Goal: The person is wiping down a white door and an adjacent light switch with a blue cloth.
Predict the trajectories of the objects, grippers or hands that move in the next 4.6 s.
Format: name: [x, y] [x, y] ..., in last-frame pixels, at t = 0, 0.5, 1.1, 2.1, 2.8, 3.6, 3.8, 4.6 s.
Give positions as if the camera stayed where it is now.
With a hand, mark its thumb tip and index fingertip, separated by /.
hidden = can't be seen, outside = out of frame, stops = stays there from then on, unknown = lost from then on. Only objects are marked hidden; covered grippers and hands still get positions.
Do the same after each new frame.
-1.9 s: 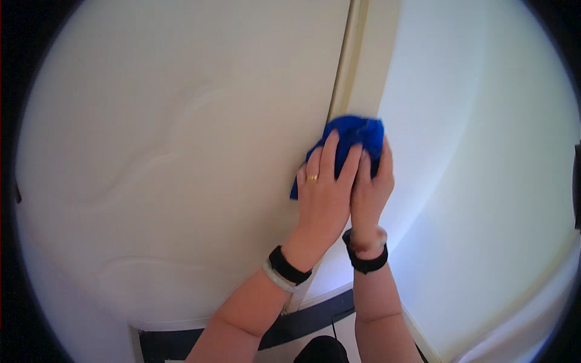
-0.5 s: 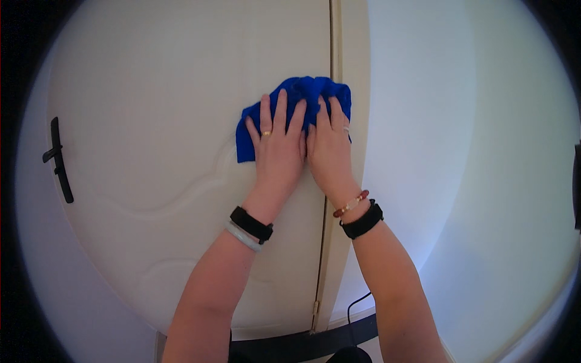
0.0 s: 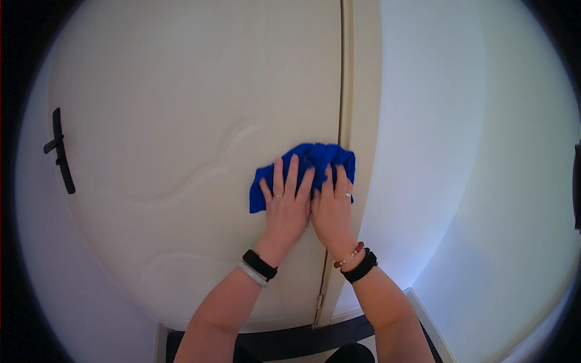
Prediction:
blue cloth: [304, 171] [305, 194] [274, 135] [241, 198] [227, 181] [216, 204] [210, 212] [209, 195]
left hand: [312, 195]/[313, 169] [307, 214]/[308, 190] [273, 146]/[283, 121] [248, 217]/[241, 194] [232, 188]/[231, 170] [221, 217]/[210, 197] [214, 228]/[201, 208] [229, 207]/[219, 187]
right hand: [320, 192]/[331, 168] [323, 215]/[326, 192] [286, 146]/[289, 120] [255, 216]/[250, 195] [240, 187]/[239, 167] [229, 217]/[217, 197] [225, 226]/[211, 208] [221, 202]/[214, 183]

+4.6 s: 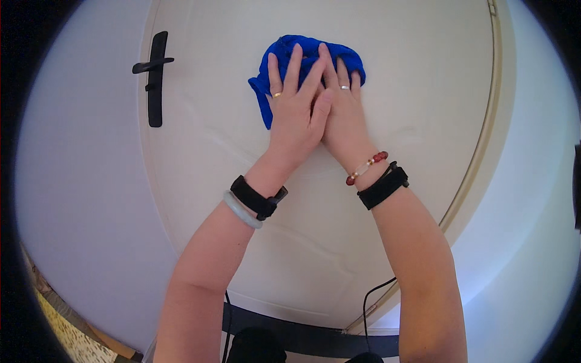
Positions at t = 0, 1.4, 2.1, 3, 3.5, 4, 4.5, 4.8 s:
blue cloth: [304, 71] [253, 35] [228, 125] [214, 52] [206, 116] [187, 48] [193, 97] [206, 134]
left hand: [323, 91]/[322, 57] [288, 40]/[269, 12] [253, 133]/[233, 107] [240, 53]/[222, 30] [230, 119]/[211, 93] [208, 39]/[188, 24] [216, 94]/[194, 74] [226, 140]/[205, 113]
right hand: [313, 94]/[315, 67] [309, 65]/[315, 30] [297, 94]/[299, 59] [272, 127]/[273, 90] [274, 131]/[275, 92] [264, 126]/[253, 88] [267, 137]/[260, 95] [264, 144]/[255, 102]

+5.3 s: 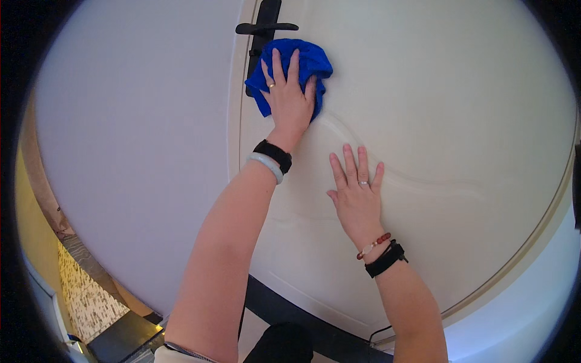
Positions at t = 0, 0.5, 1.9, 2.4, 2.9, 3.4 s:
blue cloth: [290, 77] [286, 134] [247, 187] [269, 145] [270, 180] [279, 187]
left hand: [316, 79]/[299, 53] [308, 139]/[293, 113] [257, 186]/[241, 175] [293, 140]/[264, 125] [288, 184]/[268, 163] [302, 185]/[275, 171]

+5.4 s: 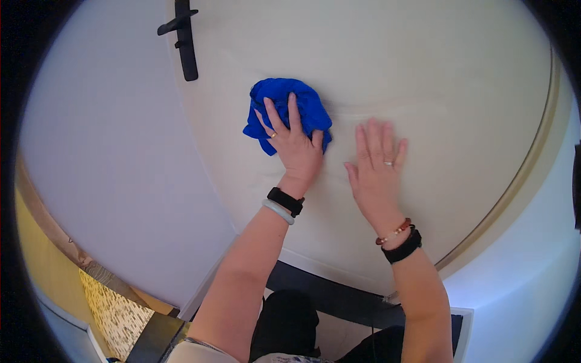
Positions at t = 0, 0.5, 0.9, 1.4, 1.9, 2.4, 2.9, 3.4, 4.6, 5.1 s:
blue cloth: [288, 114] [289, 125] [289, 133] [330, 80] [344, 158] [341, 169] [380, 64] [369, 150] [414, 120] [415, 117]
left hand: [319, 124]/[294, 94] [319, 134]/[292, 110] [318, 146]/[296, 118] [362, 109]/[357, 69] [362, 184]/[371, 160] [357, 194]/[367, 171] [401, 95]/[411, 62] [383, 177]/[397, 156] [424, 147]/[440, 131] [413, 138]/[429, 119]
right hand: [351, 166]/[360, 126] [369, 135]/[380, 89] [353, 118]/[361, 72] [402, 133]/[425, 97] [404, 145]/[426, 113] [400, 151]/[422, 119] [404, 157]/[424, 126] [408, 173]/[419, 140] unknown

